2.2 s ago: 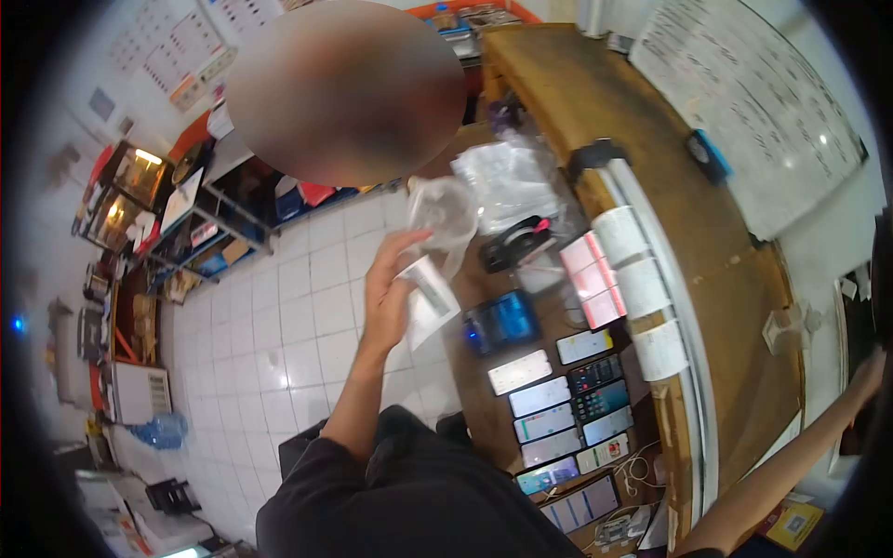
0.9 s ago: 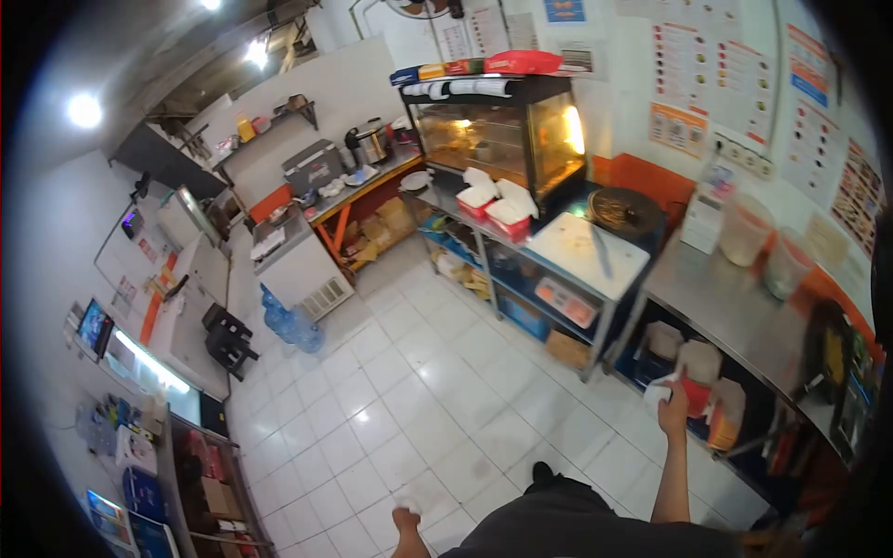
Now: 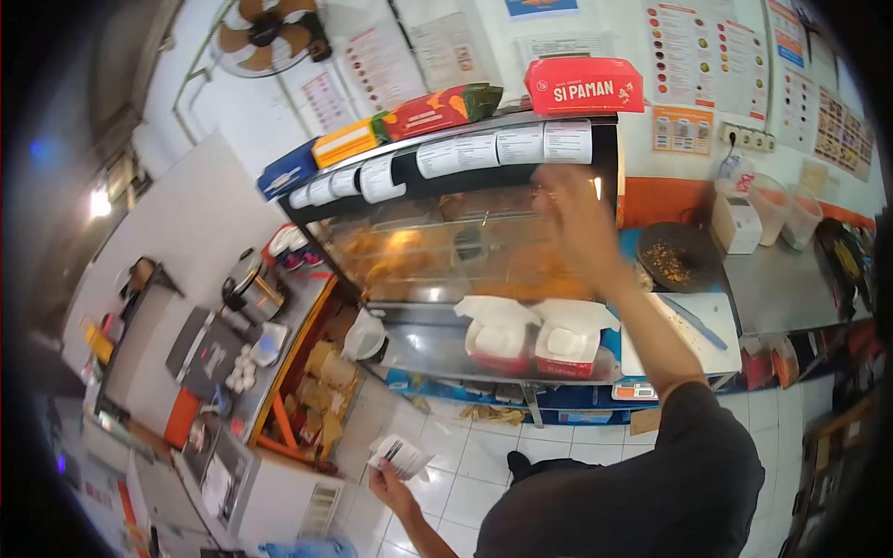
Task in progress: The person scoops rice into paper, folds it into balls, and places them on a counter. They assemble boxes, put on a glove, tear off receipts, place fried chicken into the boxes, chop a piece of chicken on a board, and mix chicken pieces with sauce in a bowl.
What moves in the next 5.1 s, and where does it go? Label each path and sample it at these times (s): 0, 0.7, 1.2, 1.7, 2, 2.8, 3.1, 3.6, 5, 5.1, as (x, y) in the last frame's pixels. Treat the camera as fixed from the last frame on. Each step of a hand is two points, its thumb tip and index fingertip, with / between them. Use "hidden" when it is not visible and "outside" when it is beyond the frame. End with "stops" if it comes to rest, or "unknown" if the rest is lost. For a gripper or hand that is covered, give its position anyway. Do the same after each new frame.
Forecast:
white paper receipt: (400, 455) (354, 348) (344, 352) (333, 353) (332, 351) (309, 367) (305, 366) (298, 384) (277, 304) (274, 288)
white paper receipt: (320, 191) (320, 191) (320, 191) (320, 191) (320, 191) (320, 191) (325, 191) (352, 181) stops
white paper receipt: (343, 183) (343, 183) (343, 183) (343, 183) (343, 183) (371, 176) (379, 171) stops
long white paper receipt: (380, 177) (380, 177) (380, 177) (380, 177) (387, 181) (416, 169) stops
left hand: (383, 461)/(389, 454) (341, 344)/(348, 345) (334, 347)/(341, 348) (326, 348)/(333, 350) (325, 347)/(332, 349) (301, 364)/(309, 366) (297, 365)/(304, 365) (290, 383)/(297, 383) (274, 307)/(280, 305) (273, 304)/(278, 302)
right hand: (541, 216)/(542, 188) (508, 146)/(505, 127) (471, 152)/(461, 134) (420, 158)/(412, 143) (385, 174)/(375, 160) (352, 173)/(348, 165) (323, 191)/(315, 183) (344, 181)/(346, 170) (279, 305)/(283, 291) (280, 280)/(283, 268)

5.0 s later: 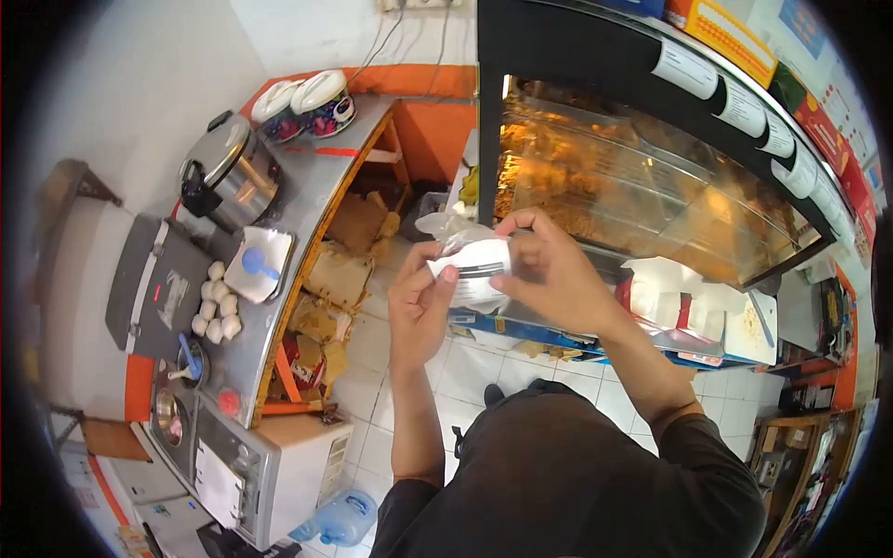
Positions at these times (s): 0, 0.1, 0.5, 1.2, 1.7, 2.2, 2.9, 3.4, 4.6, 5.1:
white paper receipt: (474, 272) (505, 237) (618, 44) (607, 42) (590, 36) (607, 31) (667, 65) (667, 65) hidden hidden
clear plastic glove: (449, 230) (451, 230) (447, 316) (448, 341) (460, 349) (506, 339) (735, 375) (780, 372) (810, 319) (815, 304)
left hand: (452, 273)/(461, 265) (444, 263)/(449, 255) (432, 308)/(433, 302) (435, 344)/(438, 338) (447, 348)/(450, 341) (492, 334)/(495, 325) (739, 399)/(745, 391) (777, 397)/(779, 394) (809, 335)/(809, 332) (814, 319)/(817, 315)
right hand: (499, 280)/(501, 240) (537, 220)/(549, 189) (647, 42)/(643, 27) (640, 37)/(635, 19) (625, 49)/(634, 47) (628, 51)/(637, 41) (740, 366)/(731, 354) (789, 374)/(779, 352) (820, 321)/(807, 302) (823, 309)/(810, 292)

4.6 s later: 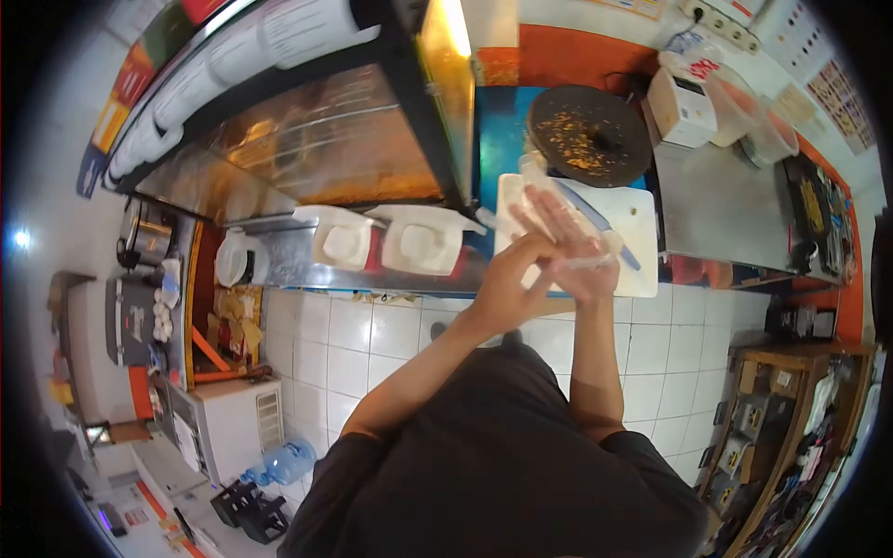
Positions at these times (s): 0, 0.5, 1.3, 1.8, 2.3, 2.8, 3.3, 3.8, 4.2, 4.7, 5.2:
clear plastic glove: (555, 226) (573, 188) (567, 141) (580, 126) hidden hidden hidden hidden hidden hidden hidden
fried chicken piece: hidden hidden hidden hidden hidden (401, 106) (437, 249) stops
fried chicken piece: hidden hidden hidden hidden hidden hidden hidden hidden (346, 160) (348, 246) (362, 257)
sliding glass door panel: (349, 146) (349, 146) (349, 146) (349, 146) (324, 152) (225, 185) stops
left hand: (557, 264)/(555, 257) (577, 223)/(580, 213) (592, 215)/(594, 206) (565, 202)/(563, 191) (361, 142)/(315, 127) (318, 314)/(299, 296) (332, 326)/(332, 308) (330, 357)/(328, 343) (320, 366)/(317, 354) (317, 317)/(315, 299) (321, 235)/(315, 225)
right hand: (606, 225)/(547, 188) (615, 194)/(556, 163) (627, 134)/(557, 99) (618, 97)/(587, 75) (496, 222)/(494, 214) (378, 109)/(406, 95) (435, 269)/(433, 248) (394, 77)/(391, 66) (324, 185)/(322, 156) (340, 257)/(344, 244) (425, 131)/(433, 126)

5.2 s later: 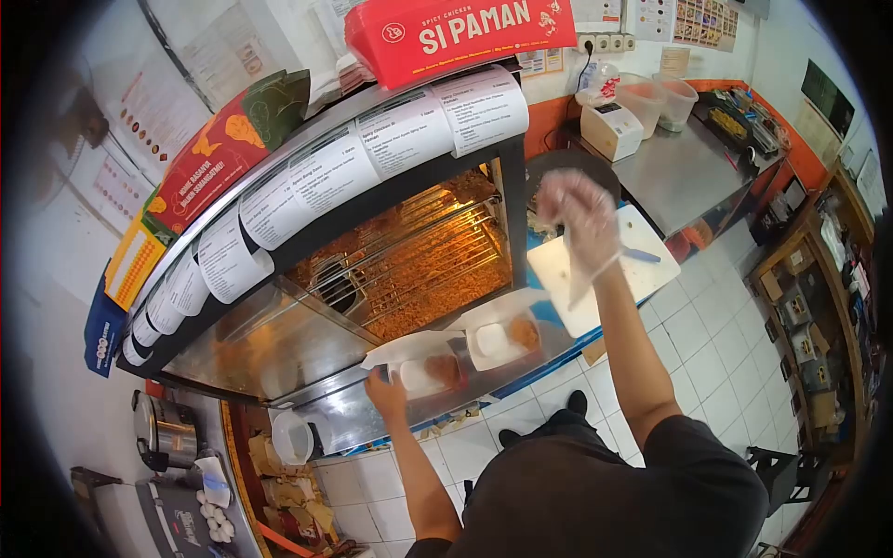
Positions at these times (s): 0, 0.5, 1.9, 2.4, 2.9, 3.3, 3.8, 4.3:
red and white takeaway box: (426, 371) (444, 375) (461, 368) stops
sliding glass door panel: (237, 352) (237, 352) (263, 348) (317, 317) (338, 326) stops
left hand: (400, 372)/(386, 366) (408, 372)/(408, 378) (246, 381)/(241, 378) (306, 368)/(292, 352) (333, 409)/(322, 390) (322, 480)/(304, 465) (305, 475)/(298, 455) (312, 515)/(307, 502)
right hand: (553, 200)/(546, 198) (536, 335)/(537, 333) (449, 447)/(449, 438) (444, 403)/(448, 399) (383, 397)/(383, 395) (311, 436)/(317, 440) (311, 421)/(321, 421) (236, 357)/(232, 344)

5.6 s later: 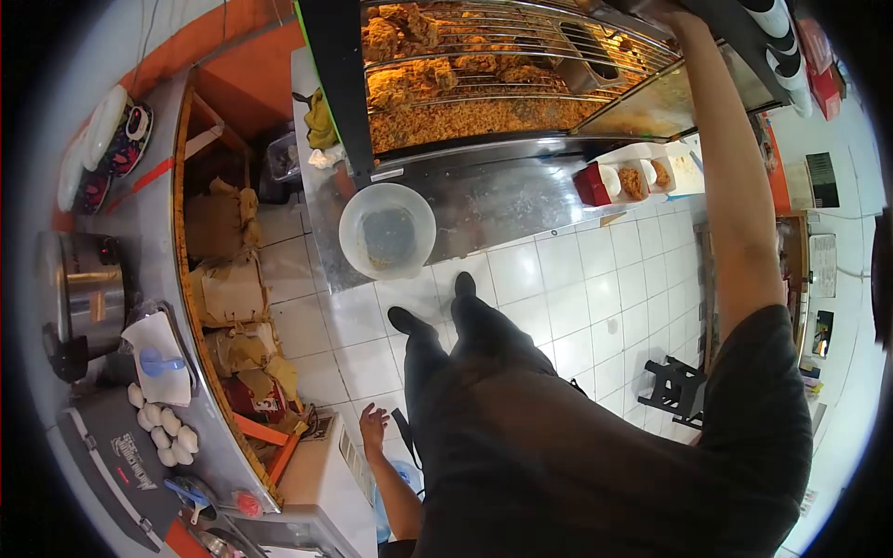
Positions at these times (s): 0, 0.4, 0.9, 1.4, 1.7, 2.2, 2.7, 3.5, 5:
translucent plastic bowl: (386, 232) (386, 232) (386, 232) (386, 232) (386, 232) (386, 232) (386, 232) (427, 232) (513, 207)
crispy fried chicken bits: hidden hidden hidden hidden hidden hidden hidden (441, 214) (525, 206)
left hand: (379, 410)/(373, 403) (374, 421)/(368, 414) (375, 425)/(370, 419) (378, 418)/(373, 408) (372, 405)/(367, 399) (394, 417)/(390, 413) (348, 385)/(341, 374) (406, 267)/(388, 255) (495, 239)/(473, 226)
right hand: (761, 84)/(761, 75) (786, 138)/(787, 127) (790, 166)/(791, 156) (695, 98)/(689, 86) (594, 29)/(583, 19) outside (658, 27)/(663, 15) (448, 245)/(423, 232) outside

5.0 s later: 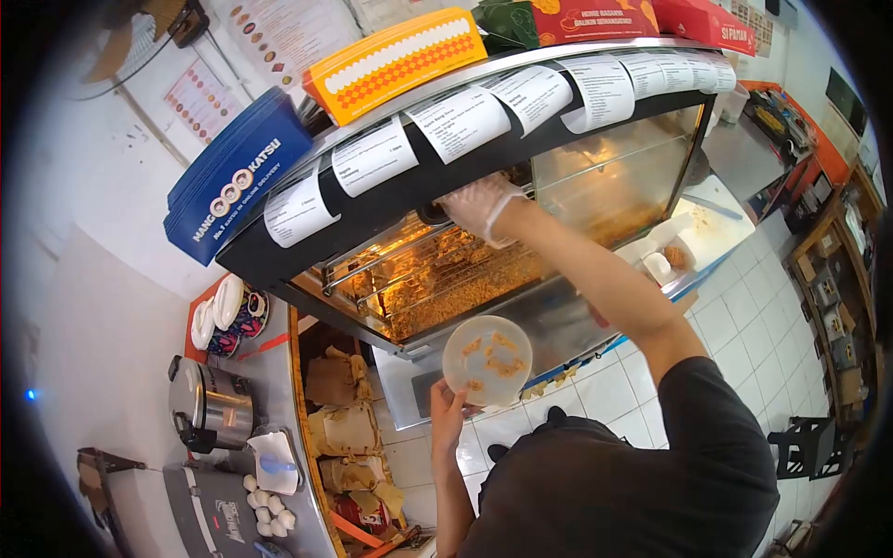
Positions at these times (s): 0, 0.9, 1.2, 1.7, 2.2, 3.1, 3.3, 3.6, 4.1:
translucent plastic bowl: (487, 360) (485, 326) (486, 339) (489, 344) (479, 340) (489, 330) (475, 350) (471, 365) (464, 371)
crispy fried chicken bits: (488, 359) (481, 327) (490, 338) (493, 344) (482, 340) (485, 334) (470, 353) (462, 367) (453, 372)
left hand: (463, 387)/(452, 379) (453, 355)/(441, 343) (459, 366)/(450, 353) (460, 367)/(451, 356) (452, 366)/(443, 356) (456, 356)/(444, 343) (445, 376)/(435, 363) (440, 393)/(431, 381) (432, 397)/(423, 386)
right hand: (446, 196)/(433, 185) (466, 272)/(441, 249) (457, 204)/(449, 192) (433, 205)/(427, 202) (432, 214)/(426, 207) (485, 304)/(461, 301) (481, 224)/(465, 208) unknown

